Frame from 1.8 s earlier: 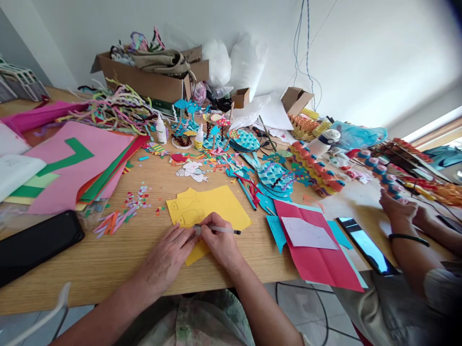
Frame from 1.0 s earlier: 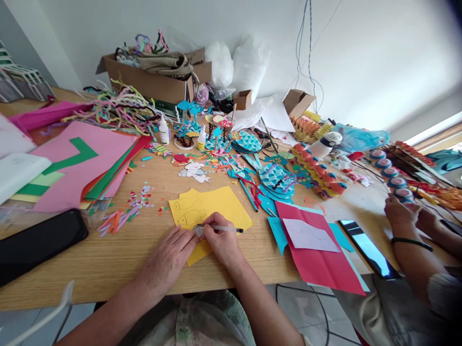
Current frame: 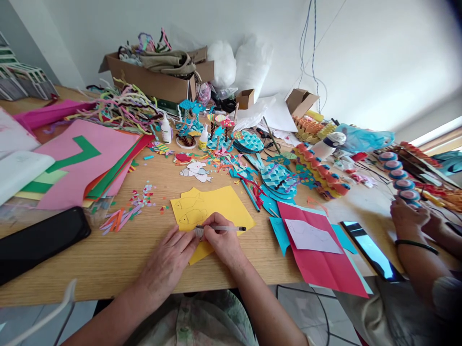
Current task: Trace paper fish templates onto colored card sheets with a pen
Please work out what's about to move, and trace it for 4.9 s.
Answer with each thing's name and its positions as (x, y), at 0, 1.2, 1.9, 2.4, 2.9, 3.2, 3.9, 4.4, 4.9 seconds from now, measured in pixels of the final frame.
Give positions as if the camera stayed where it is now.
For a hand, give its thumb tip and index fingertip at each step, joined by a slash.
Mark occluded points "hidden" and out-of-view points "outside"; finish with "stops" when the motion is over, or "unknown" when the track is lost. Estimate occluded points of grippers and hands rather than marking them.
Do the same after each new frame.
clear pen with black cap: (221, 228) (213, 230) (217, 228) (211, 227) (212, 227) (209, 227) (211, 226) (212, 225) (207, 224)
white paper fish template: (199, 234) (192, 235) (194, 235) (190, 236) stops
right hand: (206, 229)/(204, 229) (200, 233)/(196, 234) (204, 230)/(201, 231) (198, 232)/(195, 232) (198, 233)/(195, 232) (196, 234)/(193, 234) (198, 232)/(195, 231) (198, 232)/(194, 232) (196, 234)/(191, 234)

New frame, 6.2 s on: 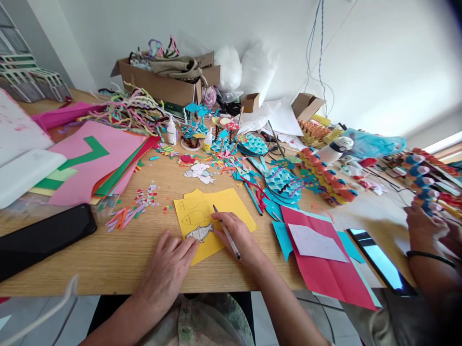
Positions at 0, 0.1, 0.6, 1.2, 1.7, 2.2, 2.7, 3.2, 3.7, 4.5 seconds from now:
clear pen with black cap: (227, 232) (224, 234) (225, 235) (234, 230) (244, 228) (226, 247) (216, 253) (215, 252) (219, 254) (217, 250)
white paper fish template: (200, 233) (201, 233) (202, 234) (196, 168) (200, 170) stops
left hand: (182, 253)/(199, 245) (182, 252)/(199, 244) (190, 236)/(199, 227) (189, 177)/(194, 172) (185, 200)/(190, 204) (178, 255)/(194, 253) stops
right hand: (216, 230)/(210, 219) (215, 231)/(206, 221) (217, 232)/(210, 224) (225, 220)/(223, 216) (231, 218)/(223, 219) (210, 240)/(209, 244) (203, 245)/(198, 245) (203, 245)/(198, 245) (206, 247)/(202, 249) (204, 243)/(199, 245)

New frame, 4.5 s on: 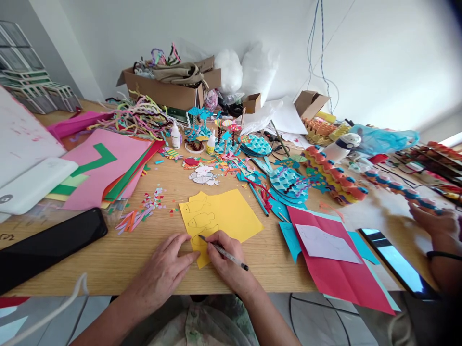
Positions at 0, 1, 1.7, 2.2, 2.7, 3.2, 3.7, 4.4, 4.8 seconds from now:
right hand: (210, 245)/(206, 246) (216, 248)/(213, 252) (211, 245)/(207, 247) (215, 249)/(212, 252) (213, 246)/(210, 249) (211, 245)/(208, 247) (212, 246)/(209, 248) (216, 249)/(213, 253) (215, 249)/(212, 251)

